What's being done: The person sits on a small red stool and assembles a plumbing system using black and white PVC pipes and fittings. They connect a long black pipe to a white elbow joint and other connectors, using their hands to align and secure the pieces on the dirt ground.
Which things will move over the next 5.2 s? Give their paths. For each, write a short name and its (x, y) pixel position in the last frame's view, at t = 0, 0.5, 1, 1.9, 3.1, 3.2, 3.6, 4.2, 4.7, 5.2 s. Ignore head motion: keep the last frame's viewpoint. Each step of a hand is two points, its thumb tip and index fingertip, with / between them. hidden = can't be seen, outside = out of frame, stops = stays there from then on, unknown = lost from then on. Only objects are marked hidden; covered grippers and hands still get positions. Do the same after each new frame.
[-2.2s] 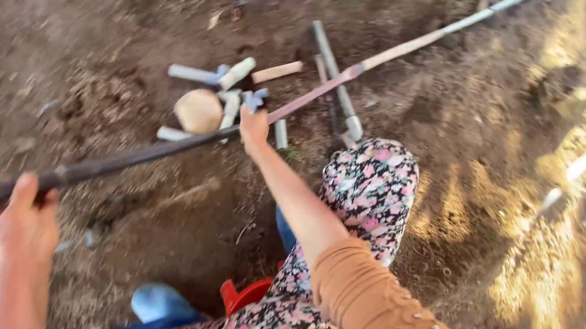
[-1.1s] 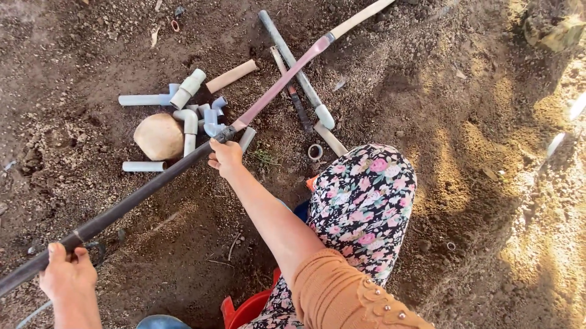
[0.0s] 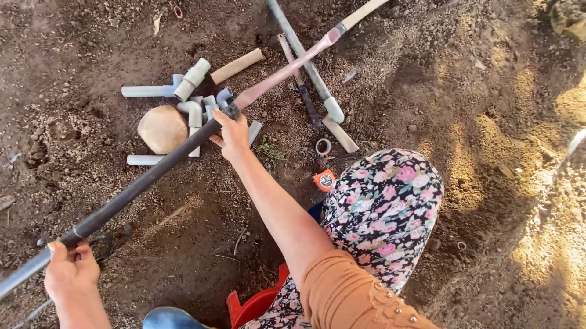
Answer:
long black pipe with pink and white extensions: (236, 105) (240, 97) (245, 88) (303, 67) (285, 83) (287, 82) (289, 88) stops
long blue-gray pipe section: (23, 272) (41, 286) (56, 265) (77, 233) (55, 244) (72, 236) (81, 230) stops
short gray pipe offcut: (254, 133) (254, 133) (254, 133) (254, 133) (254, 133) (254, 133) (247, 140) (219, 182) (259, 201) (259, 201)
left hand: (52, 244)/(54, 245) (72, 249)/(78, 250) (85, 238)/(93, 239) (152, 187)/(158, 192) (170, 180)/(166, 182) (174, 181)/(173, 183) (180, 206)/(175, 206) (56, 260)/(38, 230) (95, 270)/(81, 238) (112, 262)/(101, 236)
right hand: (213, 108)/(226, 109) (239, 89)/(242, 91) (272, 33)/(279, 26) (302, 59)/(293, 69) (248, 108)/(259, 114) (245, 113)/(258, 118) (248, 133)/(256, 127) (225, 155)/(227, 151) (351, 151)/(355, 149) (312, 146)/(328, 138)

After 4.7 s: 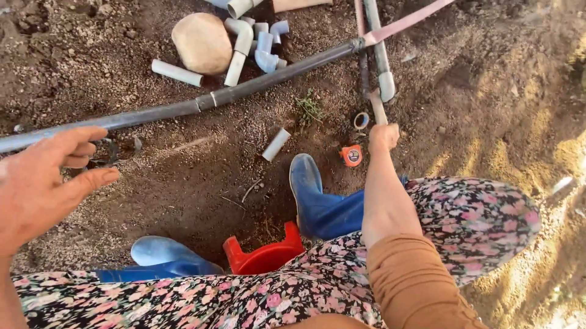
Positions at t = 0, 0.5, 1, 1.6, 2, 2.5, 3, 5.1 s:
long black pipe with pink and white extensions: (359, 44) (359, 44) (359, 44) (353, 42) (350, 49) (358, 66) (361, 51) (352, 40)
long blue-gray pipe section: (96, 125) (96, 125) (96, 125) (62, 132) outside outside (15, 187) (109, 170)
small tape roll: (362, 120) (355, 115) (254, 120) (248, 123) stops
left hand: (118, 173)/(101, 131) (141, 170)/(125, 136) (128, 161)/(113, 128) (77, 180)/(55, 155) (106, 165)/(65, 126) (169, 137)/(162, 137) (166, 138)/(160, 124) outside
right hand: (380, 129)/(384, 129) (347, 112)/(364, 109) (257, 119)/(256, 105) (200, 107)/(194, 92) (205, 99)/(188, 76) (234, 140)/(223, 108) (230, 120)/(222, 102) (233, 110)/(232, 106)

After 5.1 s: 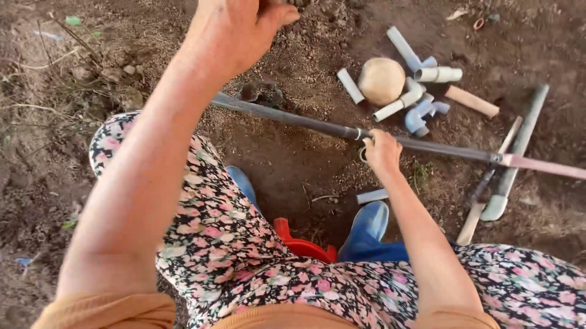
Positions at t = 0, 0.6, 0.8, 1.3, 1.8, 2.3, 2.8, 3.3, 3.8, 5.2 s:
long blue-gray pipe section: (275, 115) (260, 115) stops
black rubber strip: (259, 94) (289, 61) (300, 48) (389, 79) (400, 108) (412, 101) (361, 109) (322, 128) (334, 112) (336, 125)
left hand: (294, 14)/(267, 14) (293, 73)/(293, 36) (283, 57)/(286, 51) (378, 115)/(381, 83) (347, 133)/(349, 127) (342, 120)/(341, 122) (324, 109)/(328, 105) (316, 122)/(320, 121) (308, 105)/(304, 107) (335, 117)/(344, 108)
right hand: (365, 139)/(366, 137) (272, 83)/(274, 62) (300, 63)/(297, 52) (420, 59)/(418, 53) (494, 73)/(489, 70) (534, 75)/(538, 75) (446, 111)/(471, 95) (328, 143)/(325, 133) (350, 129)/(348, 129) (332, 129)/(333, 124)

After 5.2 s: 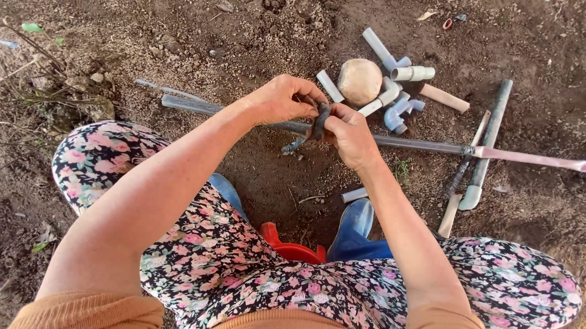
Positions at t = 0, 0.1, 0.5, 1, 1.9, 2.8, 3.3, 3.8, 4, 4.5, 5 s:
long blue-gray pipe section: (215, 109) (215, 109) (215, 109) (215, 109) (215, 109) (235, 103) (245, 102) (247, 98) (247, 98) (247, 98) (242, 97)
black rubber strip: (319, 121) (321, 120) (325, 115) (316, 120) (314, 118) (304, 129) (298, 143) (301, 140) (301, 142) (300, 145) (280, 147)
left hand: (317, 112)/(326, 103) (321, 110)/(330, 98) (325, 108)/(329, 104) (326, 106)/(324, 113) (321, 106)/(319, 110) (308, 119)/(308, 121) (306, 127)/(304, 130) (307, 131)/(305, 132) (308, 133)/(306, 133) (306, 143)/(304, 139) (294, 126)/(295, 117)
right hand: (316, 123)/(316, 118) (318, 120)/(321, 117) (309, 115)/(311, 110) (337, 102)/(341, 81) (341, 93)/(338, 98) (330, 135)/(333, 121) (328, 139)/(331, 127) (350, 110)/(355, 108) (363, 110)/(364, 108) (371, 92)/(371, 93) (330, 142)/(330, 132)

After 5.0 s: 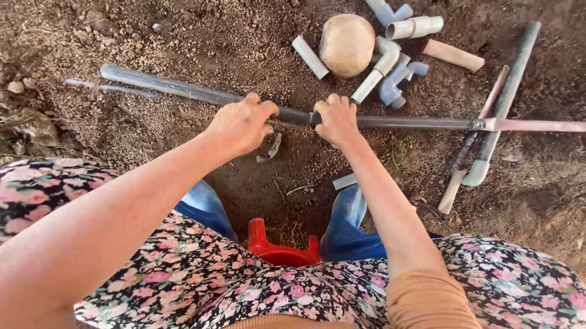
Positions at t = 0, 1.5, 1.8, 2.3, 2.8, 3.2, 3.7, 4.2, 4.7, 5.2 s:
long blue-gray pipe section: (203, 94) (112, 88) stops
gray pipe with blue-gray elbow: (385, 11) (385, 11) (385, 11) outside outside (226, 67) (222, 137) (211, 129) (235, 119) (257, 113)
left hand: (269, 128)/(269, 115) (265, 102)/(259, 76) (280, 153)/(284, 127) (277, 159)/(281, 134) (278, 149)/(278, 134) (272, 71)/(259, 73) (236, 169)/(214, 131) (215, 140)/(209, 120) (239, 123)/(235, 107) (259, 113)/(257, 102)
right hand: (319, 128)/(318, 115) (335, 90)/(339, 102) (427, 68)/(427, 59) (399, 17)/(399, 5) (384, 21)/(398, 7) (258, 100)/(266, 77) (312, 108)/(321, 102) (335, 96)/(340, 96) (335, 101)/(343, 99) (329, 107)/(336, 107)

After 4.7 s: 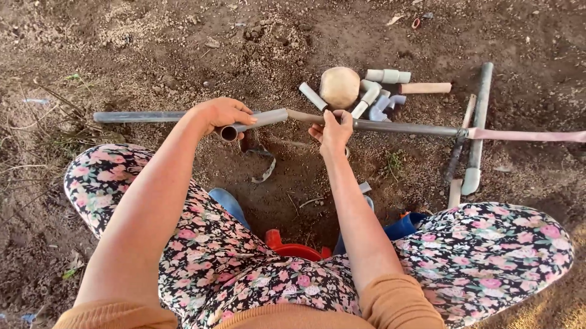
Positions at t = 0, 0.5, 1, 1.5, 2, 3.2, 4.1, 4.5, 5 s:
gray pipe with blue-gray elbow: (254, 122) (270, 122) (268, 123) (273, 125) (273, 122) (286, 125) (290, 125) (296, 134) (293, 131)
left hand: (256, 121)/(254, 115) (271, 118)/(270, 114) (271, 118)/(270, 116) (274, 120)/(274, 118) (276, 116)/(277, 113) (283, 144)/(285, 121) (279, 126)/(283, 117) (289, 133)/(288, 129) (290, 132)/(286, 127)
right hand: (328, 111)/(335, 112) (325, 118)/(331, 119) (322, 120)/(330, 121) (324, 120)/(334, 128) (330, 114)/(327, 124) (326, 120)/(322, 124) (328, 118)/(318, 125) (329, 129)/(322, 136) (322, 128)/(317, 141)

